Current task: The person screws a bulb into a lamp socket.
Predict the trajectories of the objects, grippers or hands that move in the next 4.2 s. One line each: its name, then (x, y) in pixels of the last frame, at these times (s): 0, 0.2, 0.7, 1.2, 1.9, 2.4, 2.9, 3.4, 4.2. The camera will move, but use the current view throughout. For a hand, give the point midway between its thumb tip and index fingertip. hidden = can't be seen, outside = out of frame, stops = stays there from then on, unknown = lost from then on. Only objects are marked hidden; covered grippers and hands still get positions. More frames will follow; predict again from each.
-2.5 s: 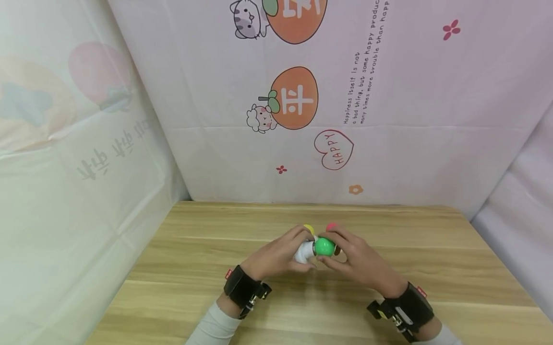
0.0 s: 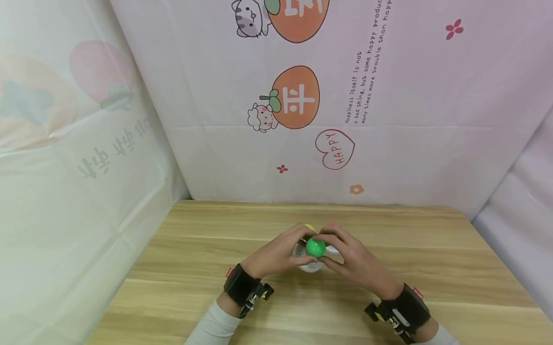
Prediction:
green light bulb: (315, 247) (315, 247) (309, 243) (300, 237) (291, 232) (287, 229) (283, 228) stops
white lamp socket: (308, 257) (308, 257) (305, 254) (297, 248) (289, 244) (286, 242) stops
left hand: (322, 250) (321, 250) (317, 245) (309, 238) (299, 233) (294, 231) (291, 230) stops

